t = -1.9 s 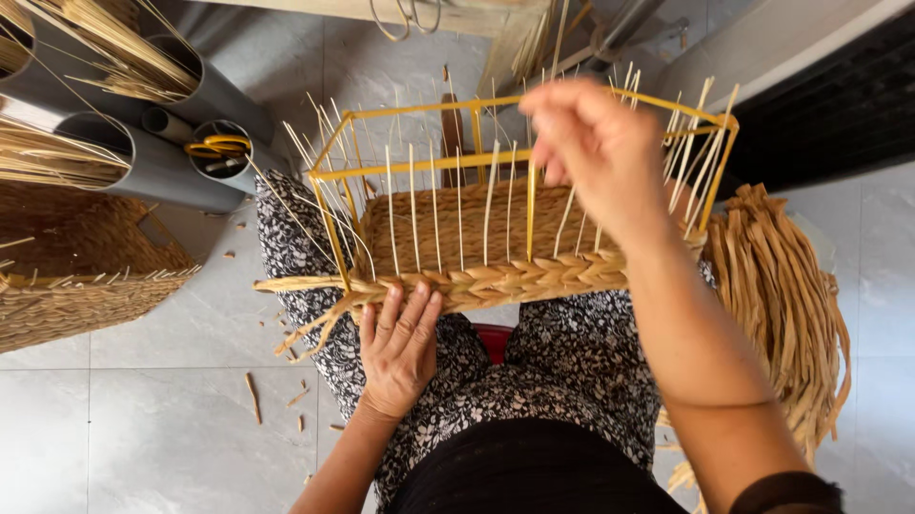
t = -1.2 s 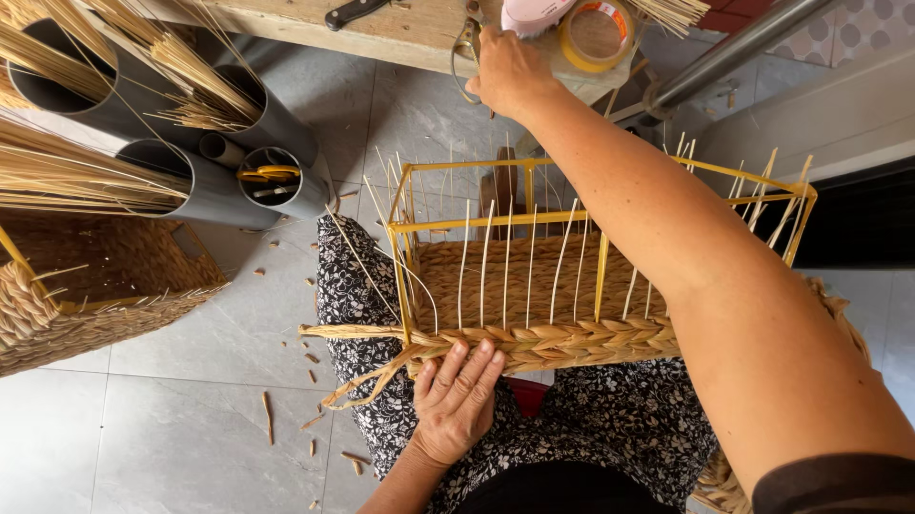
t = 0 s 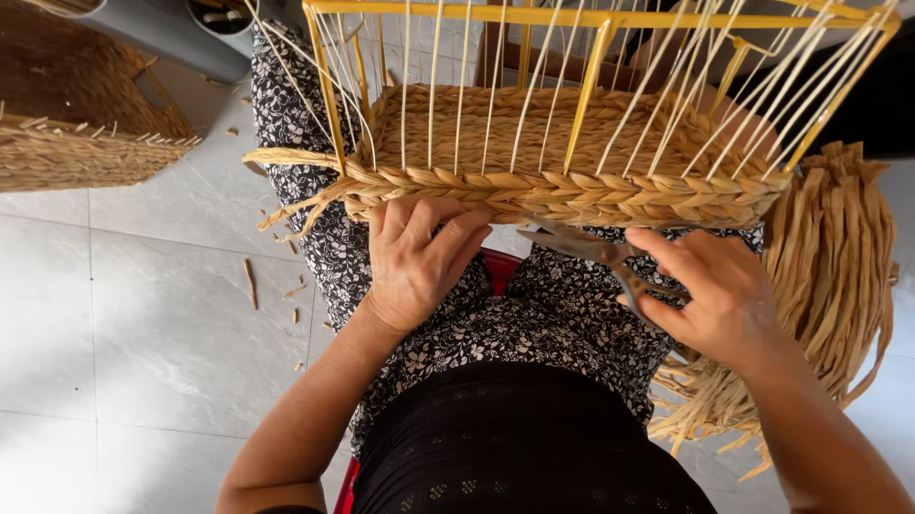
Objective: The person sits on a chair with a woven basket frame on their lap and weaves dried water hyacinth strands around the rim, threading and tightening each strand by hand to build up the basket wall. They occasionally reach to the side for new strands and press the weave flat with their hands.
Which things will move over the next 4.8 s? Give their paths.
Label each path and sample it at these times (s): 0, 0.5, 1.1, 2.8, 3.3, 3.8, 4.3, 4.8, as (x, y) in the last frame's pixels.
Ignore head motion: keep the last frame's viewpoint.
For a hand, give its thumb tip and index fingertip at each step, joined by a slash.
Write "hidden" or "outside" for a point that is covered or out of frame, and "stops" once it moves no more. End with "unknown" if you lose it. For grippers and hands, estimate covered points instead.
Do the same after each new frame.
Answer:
woven basket with yellow wire frame: (565, 128) (571, 141) (578, 142) (544, 100) (526, 78) (533, 67) (513, 103) (523, 122)
left hand: (483, 227)/(481, 212) (494, 221)/(492, 221) (503, 219)/(504, 220) (540, 216)/(612, 199) (541, 199)/(598, 169) (531, 248)/(526, 220) (321, 180)/(305, 168) (315, 164)/(305, 158)
right hand: (639, 289)/(641, 230) (629, 281)/(618, 232) (625, 291)/(611, 239) unknown

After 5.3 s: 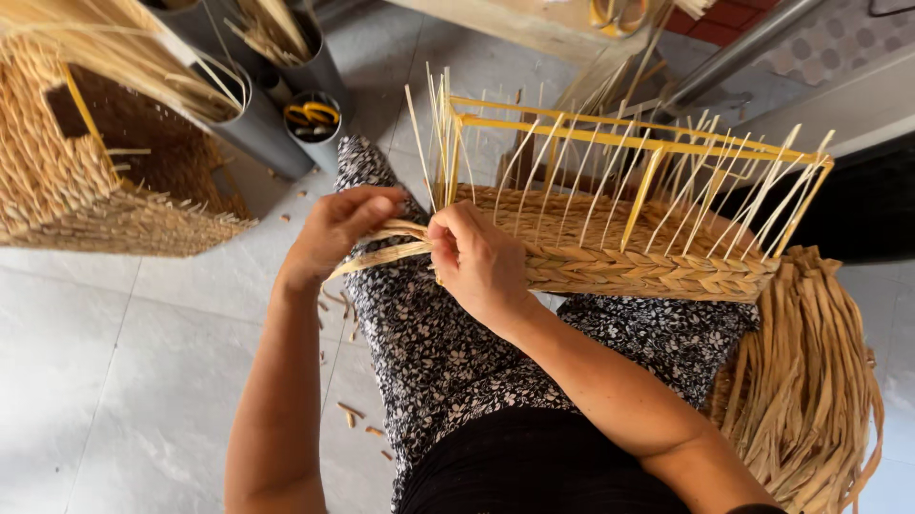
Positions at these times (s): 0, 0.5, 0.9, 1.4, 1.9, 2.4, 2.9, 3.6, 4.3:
woven basket with yellow wire frame: (615, 214) (590, 228) (671, 303) (675, 322) (668, 316) (695, 331) (677, 324) (692, 329) (677, 322)
left hand: (387, 198)/(402, 191) (373, 224)/(408, 163) (550, 365)/(539, 288) (547, 384)/(533, 352) (785, 410)/(803, 376) (839, 458)/(879, 447) (737, 405)/(743, 392) (758, 413)/(742, 395) (767, 384)/(772, 342)
right hand: (436, 233)/(442, 233) (748, 301)/(769, 301) (800, 357)/(803, 336) (785, 392)/(810, 379) (793, 378)/(805, 369) (789, 373)/(785, 362) (783, 379)/(797, 377) (761, 415)/(789, 387) (787, 385)/(796, 378)

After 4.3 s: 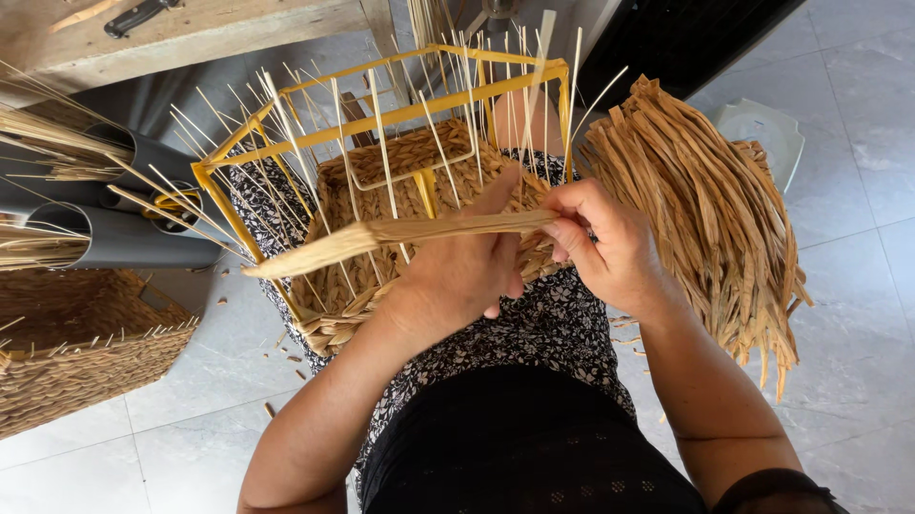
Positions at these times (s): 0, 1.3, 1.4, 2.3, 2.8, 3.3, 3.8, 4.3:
left hand: (515, 226)/(515, 185) (508, 292)/(507, 259) (499, 281)/(505, 257) (481, 248)/(487, 204) (507, 288)/(517, 254) (469, 269)/(452, 280) (437, 299)/(437, 274) (471, 341)/(471, 328)
right hand: (548, 217)/(548, 206) (532, 219)/(539, 211) (541, 216)/(545, 199) (522, 233)/(524, 224) (508, 240)/(497, 230) (500, 238)/(500, 232) (648, 174)/(664, 167) (656, 187)/(665, 183)

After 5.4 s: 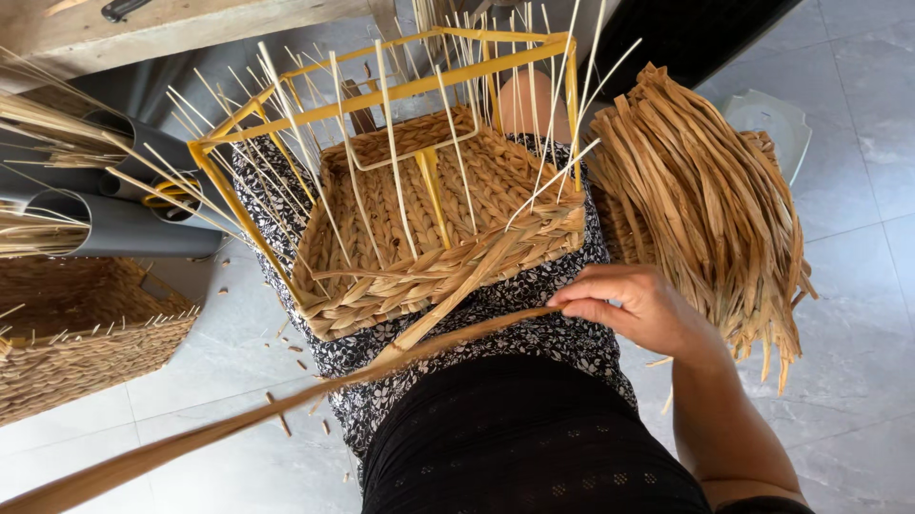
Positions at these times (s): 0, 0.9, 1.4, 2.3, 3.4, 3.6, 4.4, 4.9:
long dried water hyacinth strand: (322, 388) (362, 352) (363, 346) (357, 362) (260, 106) (357, 332) (264, 315) (277, 349)
left hand: outside (498, 239)/(487, 231) (508, 245)/(496, 216) (472, 275)/(478, 240) (457, 270)/(446, 231) (469, 227)/(469, 199) (397, 267)/(360, 216) (443, 320)/(404, 281)
right hand: (568, 311)/(555, 301) (546, 235)/(555, 227) (540, 265)/(554, 251) (512, 201)/(516, 196) (487, 221)/(490, 208) (498, 215)/(493, 206) (476, 226)/(469, 216) (471, 221)/(478, 211)

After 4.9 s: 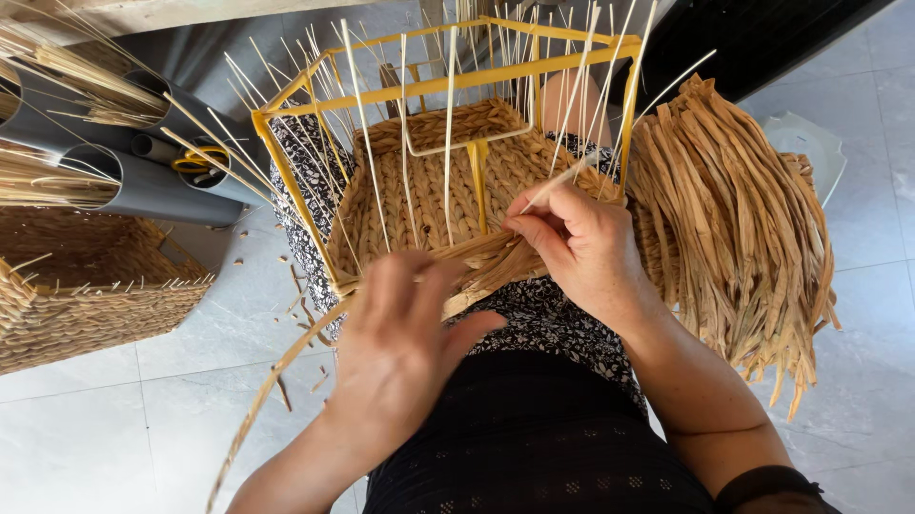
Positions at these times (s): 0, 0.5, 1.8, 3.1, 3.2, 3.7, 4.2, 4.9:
long dried water hyacinth strand: (317, 326) (456, 268) (384, 283) (379, 115) (357, 110) (403, 53) (526, 151) (260, 291)
left hand: (482, 314)/(450, 273) (454, 298)/(456, 259) (466, 274)/(475, 265) (469, 209)/(467, 147) (464, 206)/(474, 172) (436, 247)/(431, 232) (398, 287)/(403, 258) (199, 302)/(195, 294)
right hand: (513, 219)/(521, 210) (499, 280)/(490, 233) (512, 232)/(500, 221) (494, 207)/(493, 201) (494, 213)/(493, 208) (509, 220)/(503, 200) (598, 216)/(597, 202) (601, 205)/(599, 195)

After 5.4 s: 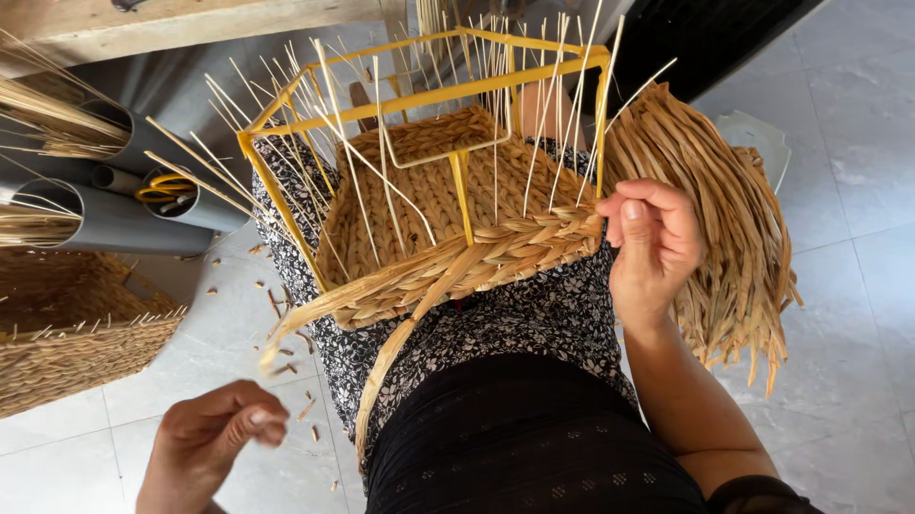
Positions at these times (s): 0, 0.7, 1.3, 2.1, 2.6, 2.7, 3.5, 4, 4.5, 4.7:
woven basket with yellow wire frame: (450, 196) (453, 187) (447, 187) (446, 185) (443, 181) (440, 180) (430, 182) stops
long dried water hyacinth strand: (357, 288) (430, 260) (346, 305) (249, 278) (229, 335) (245, 357) (216, 318) (177, 323) (185, 372) (234, 377)
left hand: (268, 410)/(284, 412) (398, 292)/(422, 270) (424, 265)/(414, 239) (375, 265)/(346, 238) (393, 284)/(384, 271) (391, 286)/(382, 271) (416, 287)/(381, 251) (347, 231)/(381, 222) (340, 283)/(288, 270) (367, 280)/(338, 253)
right hand: (631, 199)/(628, 185) (467, 277)/(455, 232) (453, 233)/(456, 219) (447, 239)/(434, 229) (448, 221)/(452, 204) (459, 204)/(466, 198) (416, 241)/(418, 224) (425, 227)/(425, 213) (401, 236)/(402, 234) (405, 245)/(395, 234)

